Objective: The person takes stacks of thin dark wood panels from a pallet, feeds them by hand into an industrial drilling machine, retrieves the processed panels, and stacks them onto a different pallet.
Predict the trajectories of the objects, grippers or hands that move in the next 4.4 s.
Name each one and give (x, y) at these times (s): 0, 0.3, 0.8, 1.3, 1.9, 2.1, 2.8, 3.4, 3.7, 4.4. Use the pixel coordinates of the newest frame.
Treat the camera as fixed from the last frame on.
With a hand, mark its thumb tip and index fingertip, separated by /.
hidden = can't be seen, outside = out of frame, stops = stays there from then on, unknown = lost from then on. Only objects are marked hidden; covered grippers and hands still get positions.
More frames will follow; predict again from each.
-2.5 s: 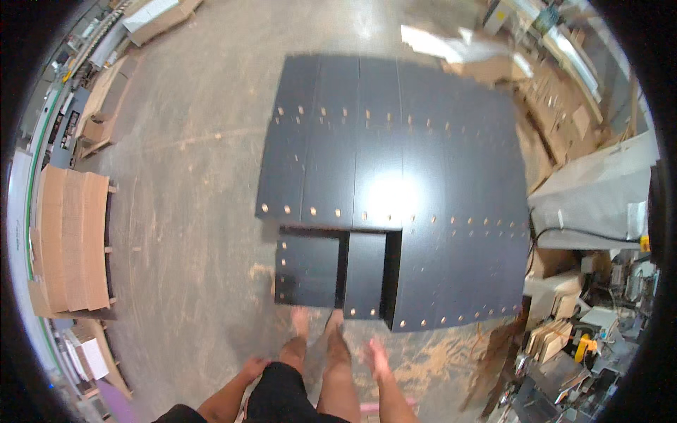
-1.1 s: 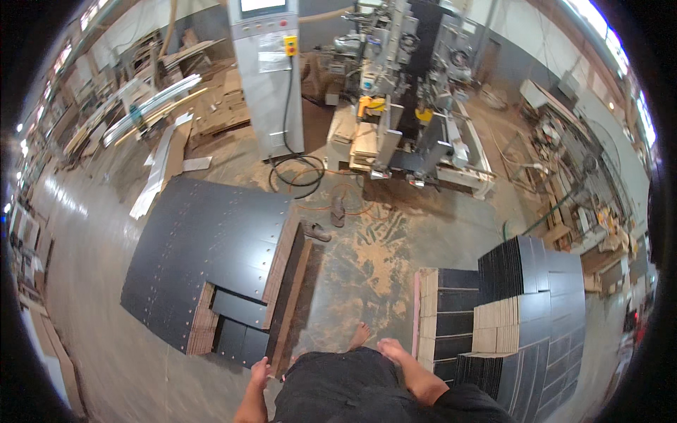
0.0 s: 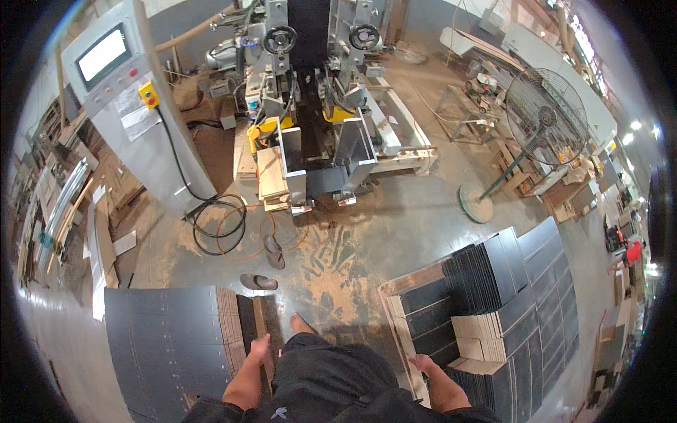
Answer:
left hand: (266, 332)/(268, 338) (258, 337)/(260, 346) (263, 180)/(262, 190) (281, 165)/(269, 169) (285, 163)/(273, 167) (289, 164)/(277, 168) (279, 165)/(271, 174) stops
right hand: (402, 356)/(407, 358) (377, 356)/(376, 356) (382, 311)/(380, 316) (391, 298)/(389, 301) (392, 274)/(391, 278) (387, 286)/(387, 288) (392, 282)/(390, 288) (390, 288)/(389, 293) (394, 288)/(393, 292) (422, 317)/(413, 323)

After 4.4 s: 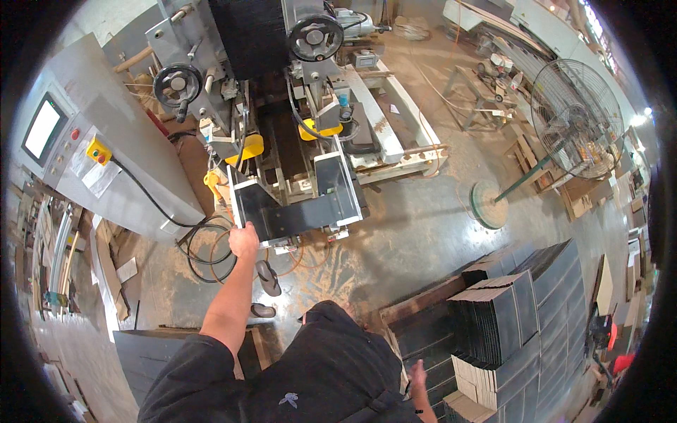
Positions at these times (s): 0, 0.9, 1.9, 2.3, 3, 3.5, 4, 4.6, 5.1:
right hand: (417, 360)/(408, 364) (408, 345)/(403, 351) (397, 342)/(398, 343) (399, 347)/(400, 349) (388, 347)/(389, 348) (397, 343)/(396, 342) (402, 341)/(400, 342) (401, 343)/(400, 340) (417, 337)/(415, 339)

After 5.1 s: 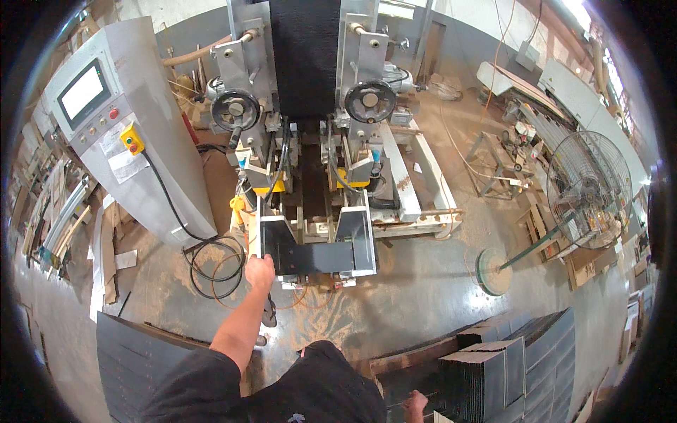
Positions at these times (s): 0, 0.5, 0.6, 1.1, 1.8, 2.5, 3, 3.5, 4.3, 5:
left hand: (268, 255)/(260, 260) (265, 256)/(258, 261) (271, 254)/(264, 259) (268, 255)/(259, 259) (265, 246)/(255, 253) (268, 241)/(261, 246) (262, 277)/(273, 288) (255, 352)/(253, 353) (293, 387)/(287, 384) outside
right hand: (407, 392)/(404, 394) (413, 392)/(410, 395) (399, 395)/(397, 398) (411, 395)/(406, 398) (372, 388)/(370, 393) (360, 401)/(356, 402) (366, 400)/(363, 399) outside outside outside

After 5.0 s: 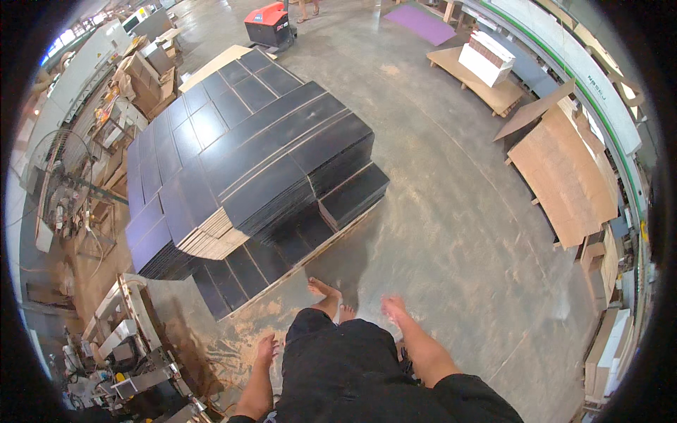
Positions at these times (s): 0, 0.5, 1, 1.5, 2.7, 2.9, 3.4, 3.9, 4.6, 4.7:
small stack of dark wood panels: (354, 198) (354, 198) (354, 198) (355, 195) (366, 185) (371, 168) (370, 164) (368, 176) (325, 332) (326, 342)
left hand: (273, 334)/(276, 338) (293, 267)/(294, 273) (276, 286)/(278, 295) (312, 289)/(311, 298) (335, 289)/(337, 295) (345, 293)/(350, 296) (349, 300)/(353, 303) (357, 322)/(361, 324) (325, 360)/(320, 342) (327, 368)/(321, 350)
right hand: (381, 299)/(381, 303) (407, 269)/(406, 273) (389, 199)/(395, 198) (375, 191)/(380, 190) (392, 183)/(393, 182) (391, 171)/(398, 162) (381, 181)/(386, 155) (374, 181)/(376, 156) (339, 331)/(289, 313) (339, 341)/(286, 325)

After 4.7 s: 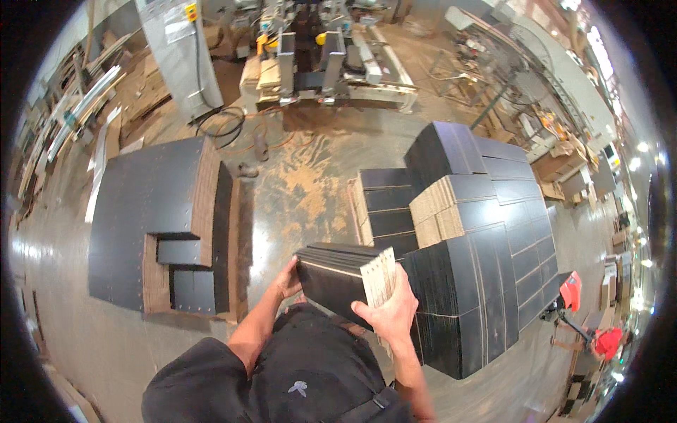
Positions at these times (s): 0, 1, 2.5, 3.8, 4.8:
small stack of dark wood panels: (343, 280) (296, 203) (260, 50) outside hidden
left hand: (295, 254)/(311, 258) (254, 207)/(282, 201) (234, 16)/(242, 23) (255, 127)/(262, 134) (263, 123)/(269, 126)
right hand: (361, 302)/(395, 266) (298, 194)/(293, 148) (275, 20)/(263, 31) outside unknown

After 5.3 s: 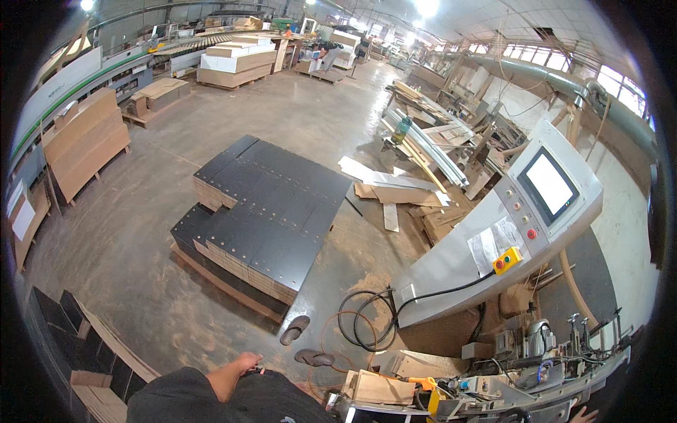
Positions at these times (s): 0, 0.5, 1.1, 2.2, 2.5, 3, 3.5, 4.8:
left hand: (262, 356)/(259, 364) (218, 371)/(221, 369) (163, 382)/(191, 367) (166, 383)/(205, 375) (166, 383)/(203, 375) unknown

